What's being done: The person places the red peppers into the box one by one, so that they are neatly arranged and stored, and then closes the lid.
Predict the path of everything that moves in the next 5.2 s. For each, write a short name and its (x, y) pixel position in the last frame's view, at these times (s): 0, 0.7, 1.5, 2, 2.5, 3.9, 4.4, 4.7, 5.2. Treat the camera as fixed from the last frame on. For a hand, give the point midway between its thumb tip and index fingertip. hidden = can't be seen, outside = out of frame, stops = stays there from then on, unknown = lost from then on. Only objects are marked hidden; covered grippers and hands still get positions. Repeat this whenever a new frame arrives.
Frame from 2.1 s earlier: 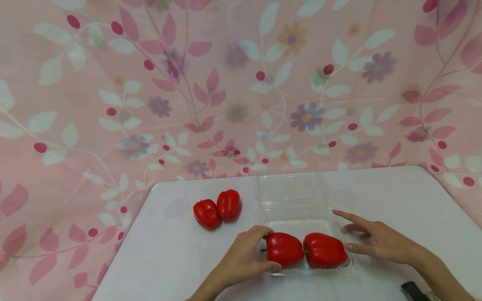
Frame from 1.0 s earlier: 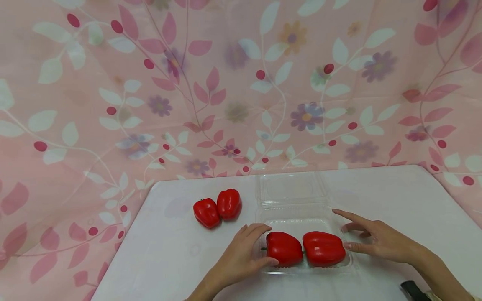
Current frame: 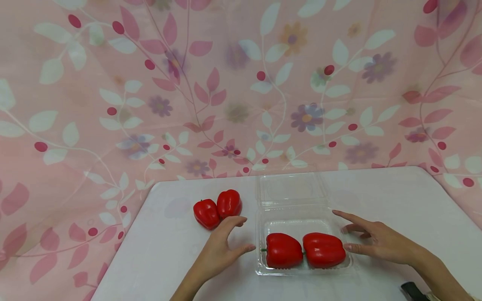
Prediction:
left hand: (251, 235) (230, 225) (215, 217) (208, 214) (204, 212) (199, 213) (196, 215) stops

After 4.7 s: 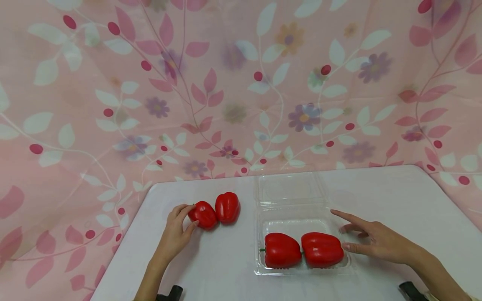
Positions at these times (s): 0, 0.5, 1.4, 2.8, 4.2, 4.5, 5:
red bell pepper: (203, 215) (202, 214) (202, 215) (201, 214) (206, 213) (213, 213) (224, 213)
left hand: (193, 216) (194, 217) (193, 220) (194, 218) (199, 216) (206, 216) (217, 215)

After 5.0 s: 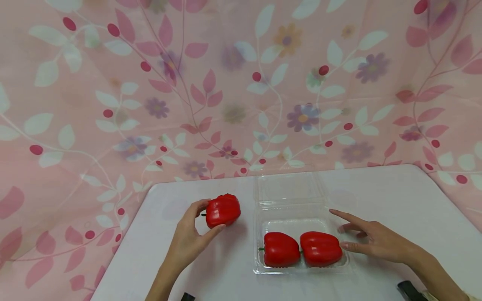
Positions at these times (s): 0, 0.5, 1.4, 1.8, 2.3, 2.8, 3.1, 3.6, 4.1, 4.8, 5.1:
red bell pepper: (223, 212) (234, 215) (261, 215) (269, 215) (279, 215) (289, 216) (296, 215) (302, 216) (308, 216) (313, 216) (314, 217)
left hand: (216, 215) (228, 217) (254, 218) (263, 218) (274, 219) (284, 219) (290, 220) (299, 220) (306, 220) (312, 221) (314, 221)

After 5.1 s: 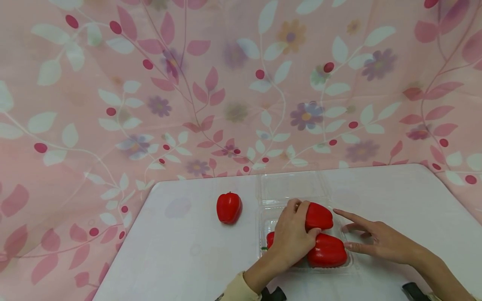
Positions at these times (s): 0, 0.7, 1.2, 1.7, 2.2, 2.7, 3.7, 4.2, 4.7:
left hand: (317, 221) (316, 224) (316, 224) (311, 223) (303, 221) (292, 219) (269, 211) (256, 208) (246, 207)

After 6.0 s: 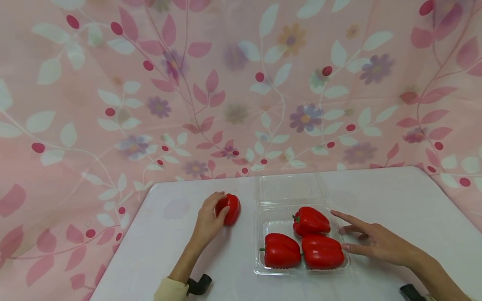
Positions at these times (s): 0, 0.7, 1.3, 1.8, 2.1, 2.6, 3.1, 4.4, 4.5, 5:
left hand: (226, 203) (222, 202) (221, 203) (221, 205) (222, 205) (222, 206) (222, 211) (221, 213) (221, 212) (222, 208)

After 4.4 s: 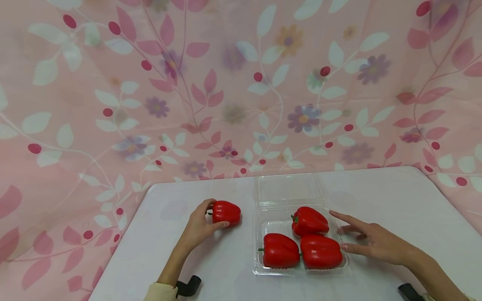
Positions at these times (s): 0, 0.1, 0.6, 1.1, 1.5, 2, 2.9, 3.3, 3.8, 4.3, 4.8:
red bell pepper: (226, 213) (226, 212) (228, 208) (232, 207) (239, 206) (248, 204) (264, 208) (270, 210) (274, 212) stops
left hand: (220, 213) (220, 213) (221, 208) (226, 206) (233, 206) (242, 205) (259, 208) (265, 211) (269, 212) (272, 213) (272, 217)

